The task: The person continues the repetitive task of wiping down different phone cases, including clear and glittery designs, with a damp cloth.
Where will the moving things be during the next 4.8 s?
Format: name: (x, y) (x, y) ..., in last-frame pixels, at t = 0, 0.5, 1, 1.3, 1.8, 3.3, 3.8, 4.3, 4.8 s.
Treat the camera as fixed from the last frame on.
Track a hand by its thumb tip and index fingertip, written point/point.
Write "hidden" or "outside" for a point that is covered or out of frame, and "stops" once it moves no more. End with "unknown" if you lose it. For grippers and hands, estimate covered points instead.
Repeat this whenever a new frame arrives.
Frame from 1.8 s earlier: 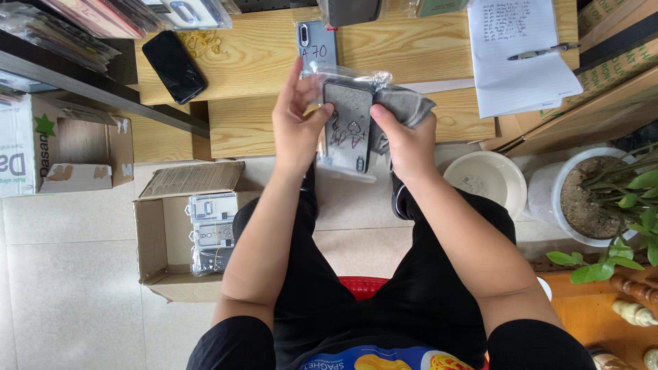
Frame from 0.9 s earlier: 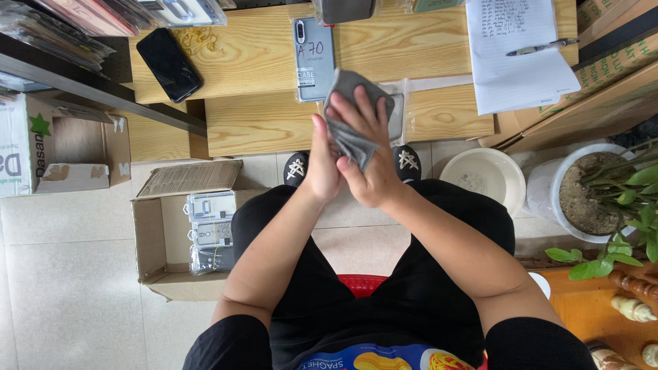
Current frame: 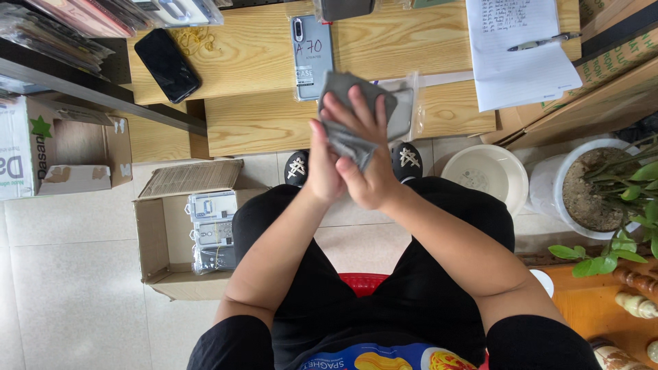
glitter phone case in clear zip bag: (376, 111) (321, 82) (364, 93) (358, 121) (365, 105) (360, 153) (331, 97) (340, 111) (336, 110)
gray cleaning cloth: (354, 117) (334, 138) (339, 124) (388, 87) (355, 117) (381, 97) (402, 92) (367, 107) (406, 89)
left hand: (306, 114)/(370, 112) (281, 113)/(275, 57) (322, 122)/(327, 77) (325, 136)/(336, 85) (328, 120)/(342, 95) (350, 163)/(367, 104) (298, 131)/(303, 59) (311, 157)/(321, 70) (288, 134)/(307, 70)
right hand: (336, 168)/(322, 114) (347, 163)/(314, 143) (335, 163)/(313, 117) (380, 101)/(383, 58) (358, 160)/(329, 116) (363, 133)/(349, 90) (403, 125)/(392, 74) (354, 134)/(354, 81) (428, 85)/(412, 53)

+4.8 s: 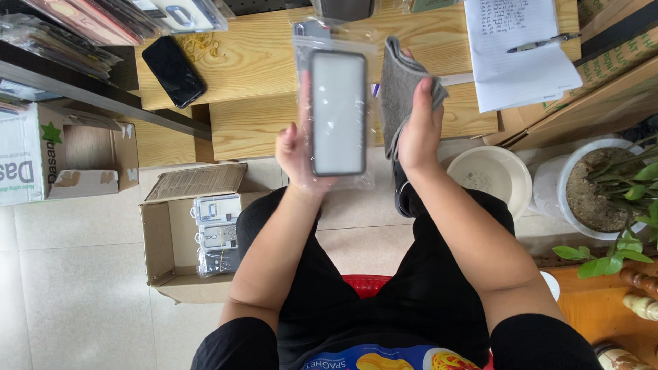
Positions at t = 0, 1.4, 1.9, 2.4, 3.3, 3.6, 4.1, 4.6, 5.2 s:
glitter phone case in clear zip bag: (337, 113) (349, 116) (302, 88) (361, 146) (334, 122) (321, 107) (320, 115) (351, 150) (354, 152)
gray cleaning cloth: (405, 92) (381, 93) (360, 129) (373, 95) (407, 100) (387, 121) (381, 113) (359, 109) (368, 105)
left hand: (291, 136)/(309, 75) (328, 156)/(349, 113) (255, 101)/(302, 71) (347, 133)/(381, 116) (332, 154)/(330, 78) (317, 125)/(309, 90) (317, 100)/(310, 83) (344, 122)/(357, 103) (344, 152)/(345, 112)
right hand: (427, 88)/(411, 58) (374, 114)/(378, 69) (340, 190)/(320, 138) (349, 132)/(349, 83) (430, 80)/(433, 83) (362, 118)/(363, 123) (383, 98)/(382, 122) (350, 141)/(333, 97) (358, 129)/(345, 97)

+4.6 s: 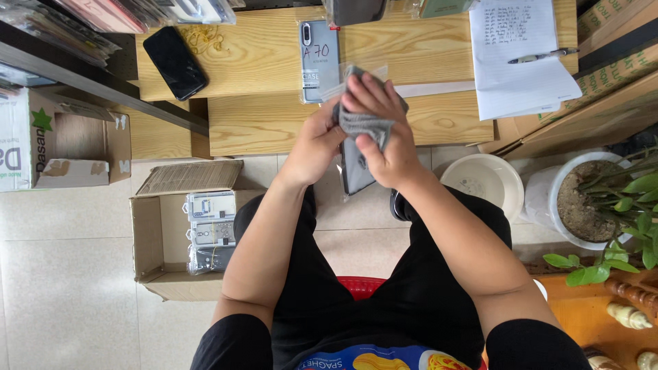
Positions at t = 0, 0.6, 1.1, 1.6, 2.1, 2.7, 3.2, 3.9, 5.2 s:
glitter phone case in clear zip bag: (356, 152) (359, 154) (357, 154) (341, 122) (338, 117) (332, 110) (335, 104) (336, 95) (330, 104)
gray cleaning cloth: (368, 111) (377, 107) (371, 113) (412, 91) (370, 110) (386, 105) (344, 130) (346, 132) (372, 125)
left hand: (350, 124)/(365, 106) (349, 154)/(352, 114) (349, 150)/(357, 103) (336, 128)/(336, 80) (330, 127)/(323, 72) (294, 87)/(319, 68) (283, 85)/(316, 59) (298, 101)/(333, 88) (314, 110)/(310, 65)
right hand: (358, 142)/(342, 98) (366, 132)/(354, 99) (359, 143)/(347, 107) (417, 101)/(402, 122) (360, 126)/(368, 90) (376, 122)/(375, 90) (317, 173)/(302, 141) (327, 175)/(307, 142) (363, 127)/(354, 104)

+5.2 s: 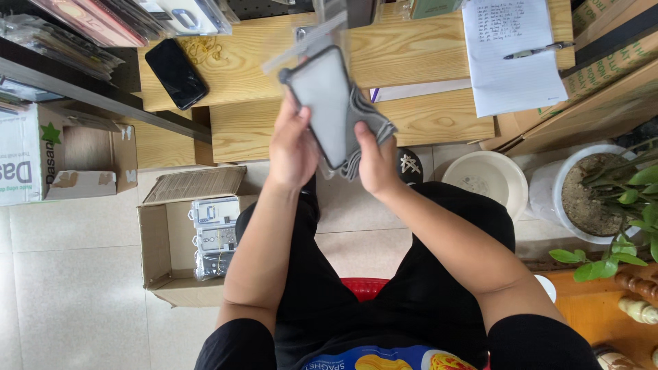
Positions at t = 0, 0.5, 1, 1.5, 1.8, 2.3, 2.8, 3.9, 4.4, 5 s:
glitter phone case in clear zip bag: (325, 106) (335, 115) (352, 157) (356, 152) (351, 145) (343, 144) (350, 169) (355, 161) (350, 171) (345, 154)
gray cleaning cloth: (368, 125) (386, 104) (367, 124) (383, 117) (394, 107) (420, 94) (363, 114) (402, 96) (368, 113) (405, 101)
left hand: (309, 112)/(305, 69) (331, 138)/(318, 74) (360, 138)/(359, 99) (354, 144)/(357, 109) (353, 137)/(357, 103) (341, 133)/(342, 94) (360, 153)/(377, 123) (347, 148)/(340, 86) (350, 157)/(344, 92) (339, 144)/(333, 81)
right hand: (359, 127)/(350, 106) (377, 134)/(375, 95) (350, 152)/(339, 122) (378, 128)/(367, 107) (399, 100)/(388, 101) (437, 82)/(444, 87) (353, 141)/(337, 108) (390, 98)/(384, 96) (368, 143)/(346, 114) (411, 100)/(409, 93)

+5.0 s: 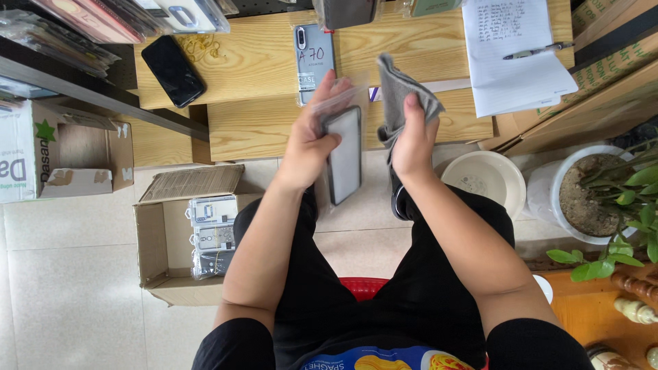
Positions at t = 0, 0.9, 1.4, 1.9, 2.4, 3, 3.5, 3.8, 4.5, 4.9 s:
glitter phone case in clear zip bag: (344, 154) (353, 172) (358, 183) (350, 196) (354, 168) (346, 155) (319, 114) (325, 112) (274, 102) (317, 111)
gray cleaning cloth: (405, 101) (385, 101) (361, 122) (351, 138) (366, 105) (391, 96) (327, 139) (340, 123) (336, 150) (372, 102)
left hand: (338, 144)/(332, 81) (368, 167)/(392, 116) (361, 144)/(360, 101) (309, 118)/(349, 90) (339, 148)/(356, 96) (317, 108)/(351, 89) (256, 90)/(300, 67) (304, 103)/(342, 80) (210, 83)/(222, 49) (278, 100)/(297, 65)
right hand: (411, 101)/(409, 94) (394, 88)/(390, 76) (349, 168)/(327, 126) (328, 180)/(310, 145) (364, 130)/(360, 93) (382, 116)/(378, 83) (309, 181)/(297, 149) (319, 161)/(307, 126) (329, 176)/(318, 153) (381, 115)/(363, 90)

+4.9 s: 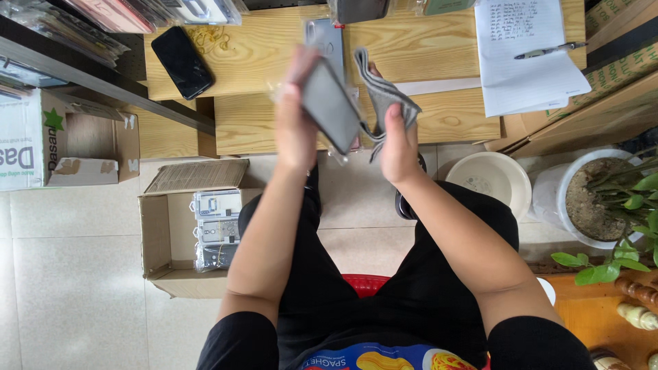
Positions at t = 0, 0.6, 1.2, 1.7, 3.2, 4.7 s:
glitter phone case in clear zip bag: (329, 105) (313, 91) (340, 72) (320, 66) (334, 70) (356, 128)
gray cleaning cloth: (385, 98) (373, 117) (425, 85) (368, 106) (407, 103) (382, 93)
left hand: (291, 93)/(310, 58) (244, 84)/(249, 43) (319, 104)/(321, 86) (270, 86)/(294, 80) (296, 89)/(308, 85) (351, 138)/(356, 91)
right hand: (393, 110)/(376, 85) (369, 115)/(362, 105) (424, 78)/(415, 75) (350, 135)/(339, 114) (407, 89)/(400, 80) (375, 110)/(370, 76)

